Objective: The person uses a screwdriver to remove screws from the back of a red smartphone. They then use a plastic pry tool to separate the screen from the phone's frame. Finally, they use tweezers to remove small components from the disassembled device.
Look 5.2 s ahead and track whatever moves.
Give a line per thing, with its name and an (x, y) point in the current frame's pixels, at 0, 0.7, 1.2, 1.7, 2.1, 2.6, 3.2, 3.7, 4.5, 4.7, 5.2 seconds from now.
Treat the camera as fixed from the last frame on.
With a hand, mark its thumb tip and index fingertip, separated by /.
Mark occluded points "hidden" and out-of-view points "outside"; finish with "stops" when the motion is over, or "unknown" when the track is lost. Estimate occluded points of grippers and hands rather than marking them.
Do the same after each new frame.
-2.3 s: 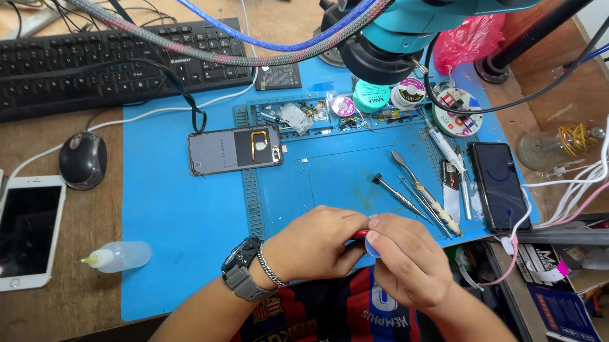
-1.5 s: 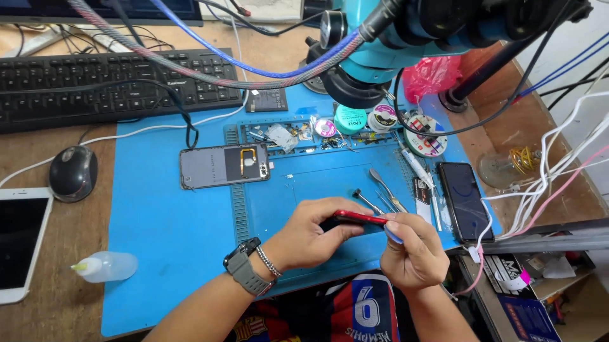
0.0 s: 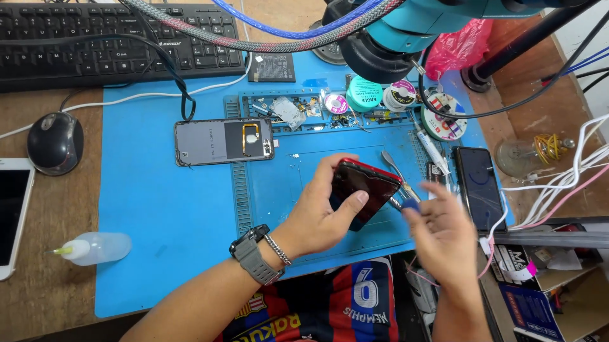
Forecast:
smartphone body with screen and battery: (362, 195) (345, 201) (360, 207) (358, 200) (355, 197) (355, 198) (352, 198) (346, 195) (340, 192) (329, 190) (327, 184)
red phone frame: (370, 172) (361, 201) (385, 203) (389, 195) (385, 193) (386, 194) (380, 193) (378, 197) (373, 196) stops
blue plastic pry pick: (410, 206) (384, 218) stops
left hand: (364, 196)/(359, 161) (353, 197)/(351, 151) (364, 242)/(372, 176) (375, 238)/(374, 169) (371, 236)/(368, 161) (371, 237)/(368, 162) (369, 219)/(359, 169) (371, 215)/(348, 173) (358, 203)/(344, 183) (349, 195)/(323, 168) (336, 187)/(322, 195)
right hand: (409, 213)/(419, 189) (353, 260)/(361, 235) (369, 261)/(375, 228) (360, 267)/(367, 234) (357, 265)/(364, 232) (361, 264)/(367, 233) (366, 255)/(375, 219) (351, 257)/(361, 219) (356, 250)/(359, 212) (360, 248)/(361, 211) (378, 244)/(377, 212)

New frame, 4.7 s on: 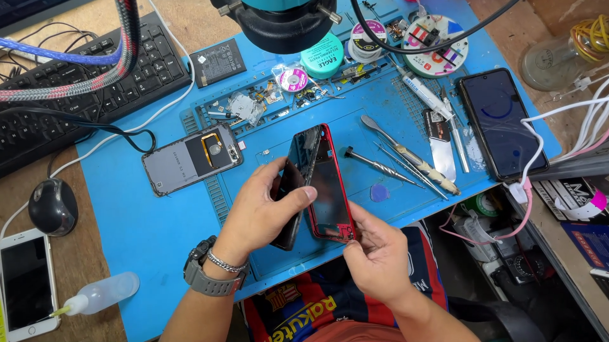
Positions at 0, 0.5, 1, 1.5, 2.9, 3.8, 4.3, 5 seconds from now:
smartphone body with screen and battery: (296, 185) (287, 182) (277, 182) (270, 182) (136, 124) (328, 203) (314, 194) (331, 214)
red phone frame: (329, 185) (334, 182) (335, 179) (339, 177) (216, 208) stops
toothbrush with cream handle: (411, 156) (411, 156) (411, 156) (411, 156) (411, 156) (423, 112) (438, 132) (445, 130)
silver precision screwdriver: (379, 166) (379, 166) (379, 166) (379, 166) (379, 166) (416, 134) (424, 146) (424, 146)
left hand: (311, 189)/(292, 159) (296, 184)/(288, 194) (283, 180)/(289, 162) (270, 179)/(286, 184) (99, 137)/(115, 102) (311, 199)/(322, 188) (306, 194)/(313, 177) (331, 226)/(334, 208)
right hand: (346, 238)/(338, 198) (368, 229)/(359, 194) (374, 223)/(367, 190) (383, 222)/(373, 185) (255, 245)/(257, 212) (420, 149)/(425, 142) (445, 188)/(448, 178) (455, 148)/(461, 139)

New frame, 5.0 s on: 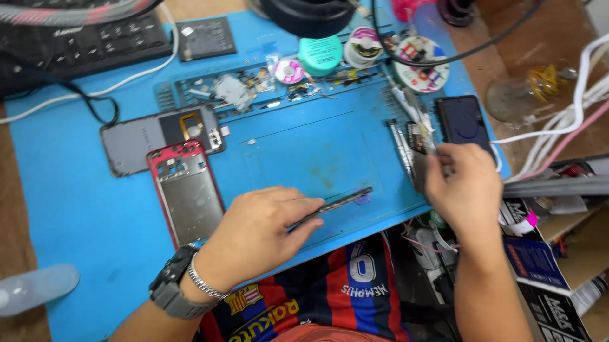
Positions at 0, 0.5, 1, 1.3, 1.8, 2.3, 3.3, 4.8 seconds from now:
smartphone body with screen and battery: (319, 210) (318, 211) (325, 210) (322, 208) (331, 208) (318, 201) (320, 211) (312, 213)
clear squeeze bottle with yellow nozzle: (36, 288) (36, 288) (36, 288) (36, 288) (36, 288) (9, 292) (421, 188) (396, 189)
toothbrush with cream handle: (427, 141) (418, 192) (397, 211) (424, 190) (418, 177) (410, 161) stops
left hand: (319, 222)/(322, 204) (320, 220)/(325, 207) (321, 220)/(325, 208) (320, 219)/(323, 206) (319, 220)/(325, 212) (307, 202)/(317, 194) (312, 220)/(328, 208) (313, 220)/(328, 208)
right hand: (432, 158)/(437, 151) (435, 197)/(412, 196) (417, 205)/(399, 208) (432, 196)/(419, 189) (374, 192)/(371, 174) (24, 317)/(23, 289) (429, 193)/(420, 175) (403, 188)/(393, 177)

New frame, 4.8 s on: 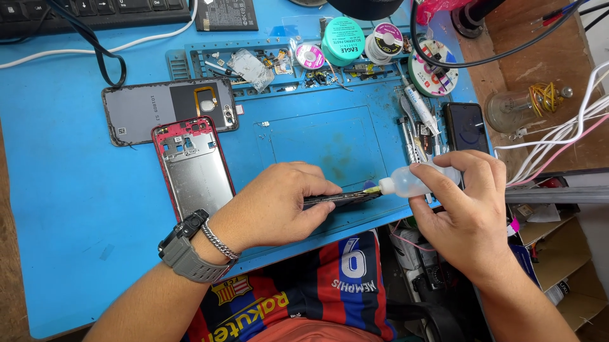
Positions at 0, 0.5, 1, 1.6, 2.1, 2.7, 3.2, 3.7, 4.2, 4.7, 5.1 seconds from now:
smartphone body with screen and battery: (328, 199) (338, 197) (340, 198) (340, 198) (341, 197) (347, 197) stops
clear squeeze bottle with yellow nozzle: (417, 181) (394, 133) (349, 128) stops
toothbrush with cream handle: (424, 139) hidden hidden (443, 147) (453, 161) (384, 220) (380, 230) (381, 234) (391, 229) (468, 138) (451, 129)
right hand: (418, 182)/(413, 169) (383, 151)/(396, 120) (391, 141)/(398, 118) (430, 148)/(435, 142) (449, 175)/(449, 166) (366, 258)/(359, 246) (368, 262)/(361, 247) (372, 267)/(364, 253) (369, 271)/(361, 256) (431, 157)/(435, 146) (410, 166)/(419, 157)

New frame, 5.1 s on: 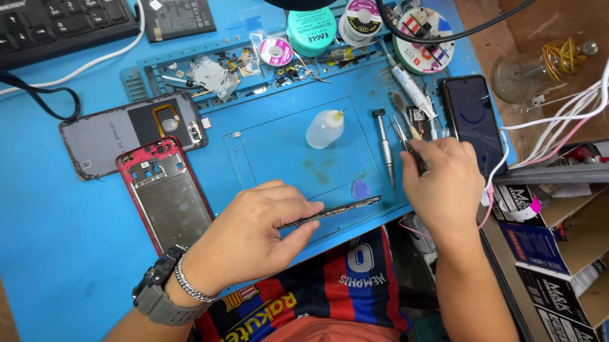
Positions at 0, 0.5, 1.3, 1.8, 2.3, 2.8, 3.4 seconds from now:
metal tweezers: (404, 141) (415, 136) (424, 256) (390, 248) stops
right hand: (406, 157)/(416, 145) (425, 151)/(429, 150) (397, 249)/(402, 239) (376, 241)/(379, 243) stops

